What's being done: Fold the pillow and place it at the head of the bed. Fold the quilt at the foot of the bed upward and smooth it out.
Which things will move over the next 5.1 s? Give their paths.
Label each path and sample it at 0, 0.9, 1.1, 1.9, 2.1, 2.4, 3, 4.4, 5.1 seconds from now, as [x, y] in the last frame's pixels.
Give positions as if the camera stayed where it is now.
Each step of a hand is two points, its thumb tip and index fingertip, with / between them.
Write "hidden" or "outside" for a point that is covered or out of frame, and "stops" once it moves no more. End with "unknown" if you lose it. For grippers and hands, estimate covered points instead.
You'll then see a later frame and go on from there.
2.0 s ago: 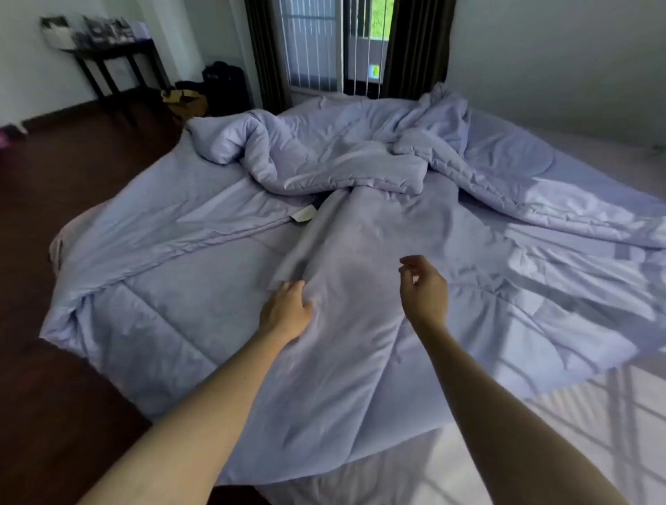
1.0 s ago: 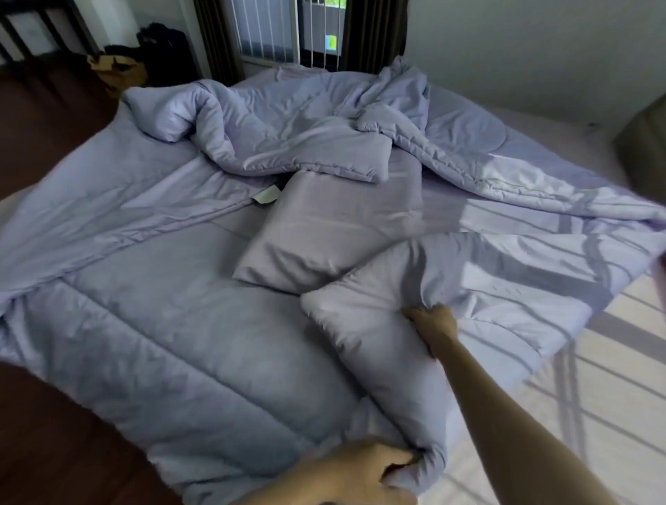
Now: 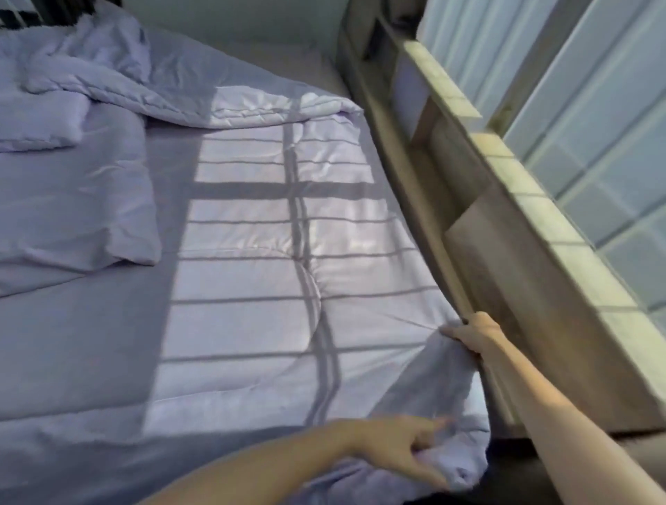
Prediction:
lavender quilt: [198, 281] outside outside outside outside outside outside outside outside
left hand: [468, 473]/[458, 454] [182, 353]/[186, 337] outside/[13, 336] unknown
right hand: [438, 332]/[454, 337] [243, 321]/[253, 294] [81, 284]/[86, 268] outside outside outside outside outside outside

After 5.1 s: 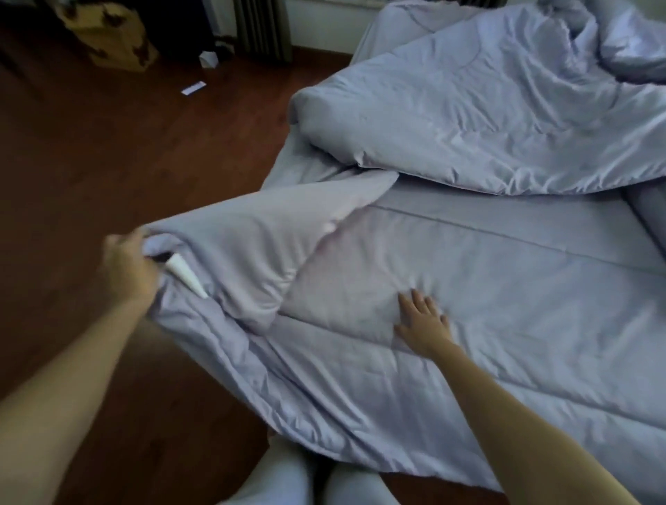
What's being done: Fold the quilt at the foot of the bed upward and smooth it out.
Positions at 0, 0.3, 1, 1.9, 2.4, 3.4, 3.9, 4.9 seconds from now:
lavender quilt: [489, 229] [462, 232] [513, 211] [513, 211] [513, 211] [497, 181] [470, 147] [463, 123]
left hand: [134, 275]/[133, 259] [166, 317]/[118, 298] [205, 289]/[222, 284] [198, 7]/[213, 14] [300, 39]/[307, 46] [398, 70]/[420, 72] [347, 33]/[359, 27] [399, 35]/[431, 14]
right hand: [393, 325]/[399, 292] [356, 332]/[366, 297] [307, 318]/[325, 296] [291, 46]/[289, 45] [360, 103]/[367, 106] [335, 73]/[355, 71] [338, 106]/[345, 118] [389, 47]/[403, 56]

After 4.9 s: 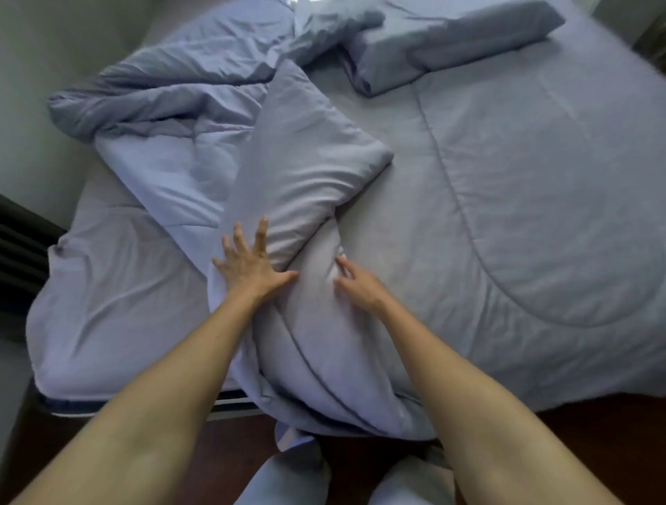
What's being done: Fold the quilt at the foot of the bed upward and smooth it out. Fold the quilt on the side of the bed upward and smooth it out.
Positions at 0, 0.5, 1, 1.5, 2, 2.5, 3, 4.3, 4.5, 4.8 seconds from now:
lavender quilt: [385, 187] [365, 180] [333, 187] [305, 193] [263, 218] [257, 128] [257, 128] [257, 128] [257, 128] [248, 118]
left hand: [295, 275]/[262, 220] [116, 285]/[118, 285] unknown
right hand: [339, 281]/[339, 260] [255, 313]/[237, 291] [193, 294]/[183, 278] [158, 317]/[160, 299] [65, 390]/[60, 344] [102, 337]/[109, 305] outside outside outside [70, 26]/[89, 19]

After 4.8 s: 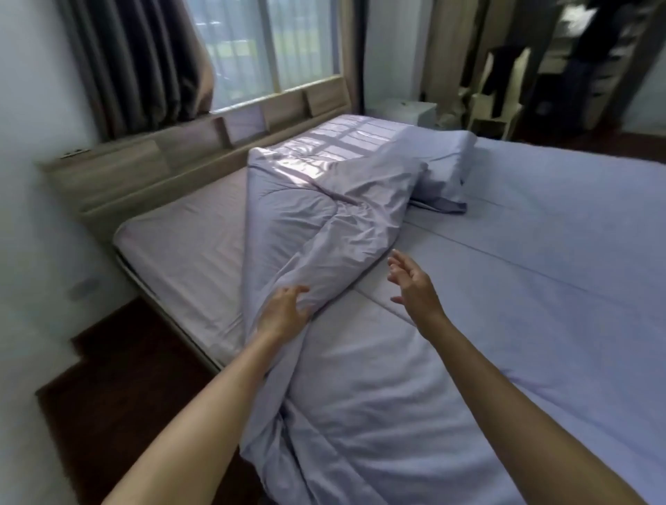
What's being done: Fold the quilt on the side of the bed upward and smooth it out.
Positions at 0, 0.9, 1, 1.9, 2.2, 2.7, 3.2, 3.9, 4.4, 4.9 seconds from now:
lavender quilt: [458, 271] [406, 258] [396, 256] [341, 238] [323, 228] [316, 216] [233, 195] [248, 198] [218, 198] [439, 316]
left hand: [311, 305]/[306, 289] [203, 306]/[184, 315] [168, 322]/[147, 340] [160, 249]/[173, 232] [123, 291]/[107, 272] [188, 266]/[202, 238] [66, 237]/[50, 236] [199, 202]/[205, 196] [128, 230]/[131, 232] [173, 241]/[184, 234]
right hand: [394, 265]/[392, 249] [323, 341]/[337, 322] [317, 340]/[331, 319] [252, 312]/[272, 302] [240, 305]/[257, 294] [234, 275]/[248, 270] [194, 247]/[210, 239] [222, 224]/[239, 221] [163, 215]/[172, 210] [214, 253]/[231, 250]

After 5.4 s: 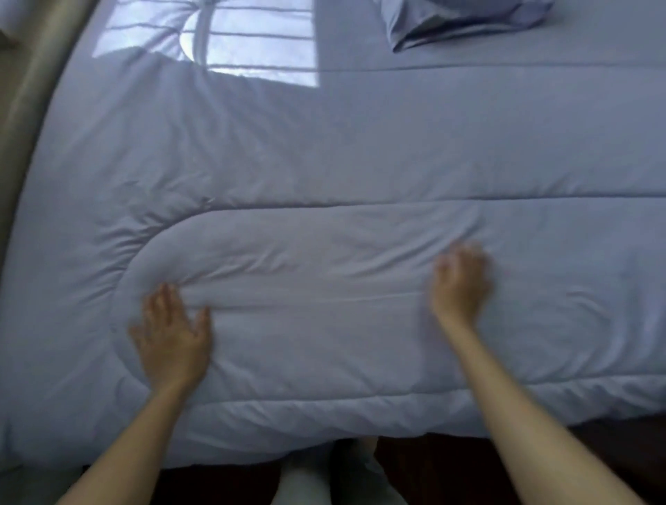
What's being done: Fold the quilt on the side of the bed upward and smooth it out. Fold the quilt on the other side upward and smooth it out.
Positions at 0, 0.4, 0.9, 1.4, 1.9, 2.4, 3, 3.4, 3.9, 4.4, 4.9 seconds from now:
left hand: [200, 314]/[167, 298] [307, 283]/[273, 266] [645, 320]/[628, 286] [485, 271]/[439, 260] outside outside/[664, 230] outside outside outside outside outside
right hand: [444, 263]/[452, 255] [393, 216]/[393, 191] outside [603, 332]/[587, 300] outside outside outside outside outside outside outside

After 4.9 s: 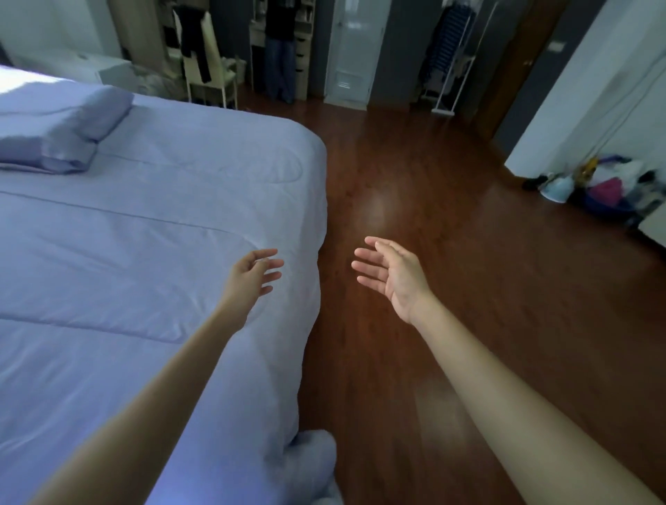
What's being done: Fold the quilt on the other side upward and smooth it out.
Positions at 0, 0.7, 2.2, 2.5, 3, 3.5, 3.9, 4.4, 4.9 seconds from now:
lavender quilt: [125, 239] [125, 239] [125, 239] [125, 239] [125, 239] [125, 239] [125, 239] [244, 115] [243, 109]
left hand: [266, 252]/[276, 245] [192, 246]/[173, 249] [232, 332]/[205, 356] [259, 189]/[245, 200] [253, 194]/[239, 204] [259, 186]/[248, 197] [280, 151]/[270, 157] [287, 133]/[276, 142] [294, 128]/[287, 139]
right hand: [376, 234]/[363, 232] [243, 196]/[237, 198] [244, 244]/[228, 247] [263, 169]/[253, 169] [254, 140]/[250, 140] [210, 159]/[197, 158] [257, 119]/[252, 117] [298, 138]/[299, 143] [300, 128]/[294, 140]

